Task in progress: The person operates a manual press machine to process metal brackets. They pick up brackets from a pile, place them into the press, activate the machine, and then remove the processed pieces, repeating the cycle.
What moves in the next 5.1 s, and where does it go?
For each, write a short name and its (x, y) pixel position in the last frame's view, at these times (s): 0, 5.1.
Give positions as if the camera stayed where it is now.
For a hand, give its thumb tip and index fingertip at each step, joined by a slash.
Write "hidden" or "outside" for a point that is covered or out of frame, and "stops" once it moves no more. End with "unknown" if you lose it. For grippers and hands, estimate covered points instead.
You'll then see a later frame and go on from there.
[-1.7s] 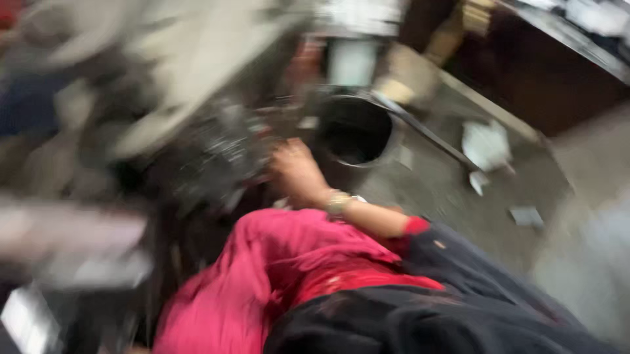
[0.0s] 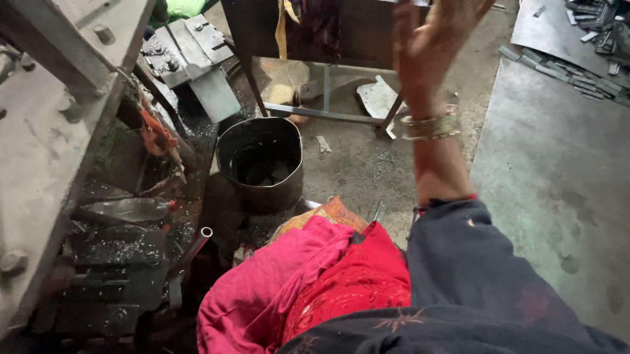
right hand: (404, 4)/outside (294, 224)/(279, 201)

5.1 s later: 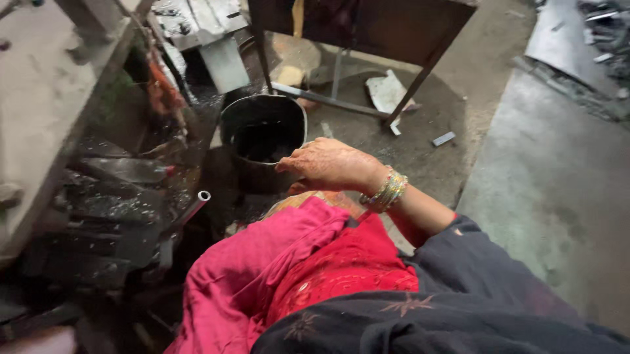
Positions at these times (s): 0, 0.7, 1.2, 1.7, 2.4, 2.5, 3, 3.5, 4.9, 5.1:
metal press lever with tubular handle: (189, 213) (189, 213) (189, 213) (189, 213) (189, 213) (189, 213) (189, 213) (173, 212) stops
steel hinge bracket with holes: hidden hidden hidden outside (182, 260) (184, 255) (204, 271) outside (124, 234) (124, 234)
right hand: (291, 196)/(279, 171) (292, 202)/(280, 179) (290, 206)/(278, 184) (269, 206)/(255, 193) (223, 269)/(182, 244) (222, 267)/(183, 242) (220, 256)/(199, 253) (173, 207)/(168, 199) (185, 210)/(186, 200) (191, 209)/(195, 198)

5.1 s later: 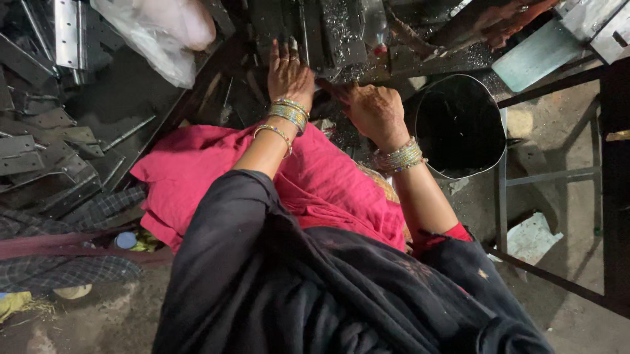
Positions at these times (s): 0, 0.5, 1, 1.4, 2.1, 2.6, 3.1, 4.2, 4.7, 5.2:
metal press lever with tubular handle: (337, 92) (343, 117) (347, 127) (347, 128) (343, 112) (342, 119) (340, 110) (336, 108) (322, 119) (328, 129)
steel hinge bracket with holes: (301, 47) (303, 47) (301, 47) (296, 28) (294, 15) outside (291, 33) (298, 44) (283, 44) (277, 45)
left hand: (308, 72)/(300, 62) (309, 76)/(301, 68) (308, 74)/(299, 64) (306, 59)/(296, 50) (306, 39)/(300, 32) (296, 16)/(290, 9) (304, 68)/(299, 51) (303, 61)/(297, 41) (291, 68)/(282, 44) (283, 76)/(271, 57)
right hand: (347, 105)/(359, 103) (344, 130)/(361, 124) (354, 136)/(360, 133) (349, 140)/(355, 134) (346, 135)/(363, 134) (345, 131)/(362, 136) (339, 115)/(350, 111) (336, 117)/(356, 113) (329, 140)/(330, 144) (327, 144)/(332, 147)

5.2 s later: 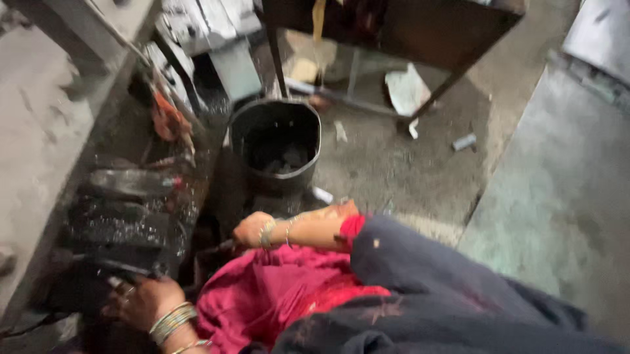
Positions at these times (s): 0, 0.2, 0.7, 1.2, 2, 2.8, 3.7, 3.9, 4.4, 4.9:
metal press lever with tubular handle: (222, 246) (189, 251) (210, 251) (173, 259) (172, 262) (174, 264) (184, 243) (185, 241) (228, 233) (212, 234)
steel hinge bracket with holes: (123, 269) (128, 269) (126, 271) (122, 269) (120, 268) (112, 268) (114, 254) (119, 255) (114, 254) (102, 249)
left hand: (155, 272)/(132, 277) (159, 273)/(140, 280) (158, 274)/(138, 281) (173, 264)/(134, 273) (167, 266)/(139, 278) (153, 266)/(124, 273) (139, 260)/(124, 260) (144, 255)/(129, 257) (146, 251)/(121, 254) (135, 250)/(120, 251)
right hand: (235, 253)/(242, 247) (207, 255)/(211, 251) (225, 260)/(233, 250) (175, 251)/(183, 250) (175, 256)/(183, 251) (177, 258)/(184, 252) (185, 250)/(203, 228) (190, 248)/(204, 226) (232, 240)/(239, 222) (231, 240)/(242, 218)

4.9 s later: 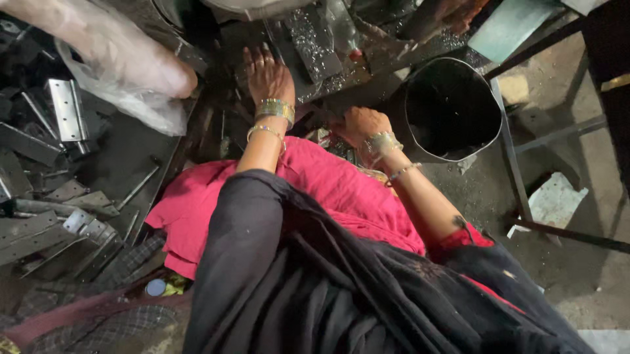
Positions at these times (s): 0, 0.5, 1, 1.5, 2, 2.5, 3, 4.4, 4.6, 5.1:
metal press lever with tubular handle: (330, 120) (332, 123) (321, 109) (319, 93) (320, 97) (317, 104) (323, 106) (338, 121) (340, 125) (340, 134)
steel hinge bracket with holes: (270, 41) (252, 23) (245, 99) hidden hidden hidden hidden hidden hidden hidden
shiny steel hinge bracket with holes: (70, 110) (70, 110) (70, 110) (57, 80) (107, 154) (267, 86) (280, 67) (277, 51) (276, 46) (272, 48)
left hand: (283, 68)/(274, 57) (270, 43)/(264, 42) (243, 93)/(228, 87) (75, 91)/(54, 86) (114, 166)/(86, 166) (276, 119)/(275, 111) (292, 95)/(284, 81) (293, 80)/(286, 76) (290, 70)/(285, 68) (283, 59)/(276, 46)
right hand: (335, 139)/(356, 136) (338, 138)/(355, 137) (331, 100)/(347, 97) (332, 81)/(336, 78) (329, 84)/(340, 79) (328, 94)/(342, 92) (329, 112)/(348, 106) (352, 129)/(348, 122) (345, 134)/(351, 126) (338, 140)/(351, 136)

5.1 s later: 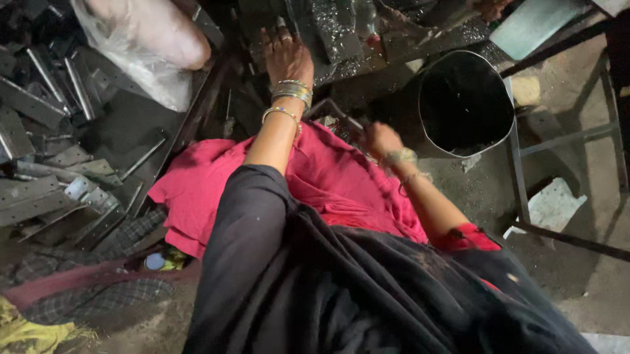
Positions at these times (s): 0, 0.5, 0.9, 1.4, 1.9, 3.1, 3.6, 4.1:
metal press lever with tubular handle: (351, 123) (350, 122) (339, 105) (344, 102) (340, 96) (350, 121) stops
shiny steel hinge bracket with holes: (290, 28) (278, 8) (298, 49) (305, 37) (297, 41) (293, 42) (288, 23) hidden
left hand: (301, 40)/(295, 25) (289, 15)/(283, 15) (307, 85)/(296, 62) (313, 52)/(309, 50) (312, 60)/(301, 58) (303, 63)/(294, 58) (299, 37)/(292, 26) unknown
right hand: (349, 128)/(362, 126) (348, 131)/(362, 130) (342, 116)/(358, 116) (344, 114)/(363, 111) (343, 110)/(365, 110) (347, 131)/(362, 129) (345, 128)/(361, 127) (354, 133)/(367, 132)

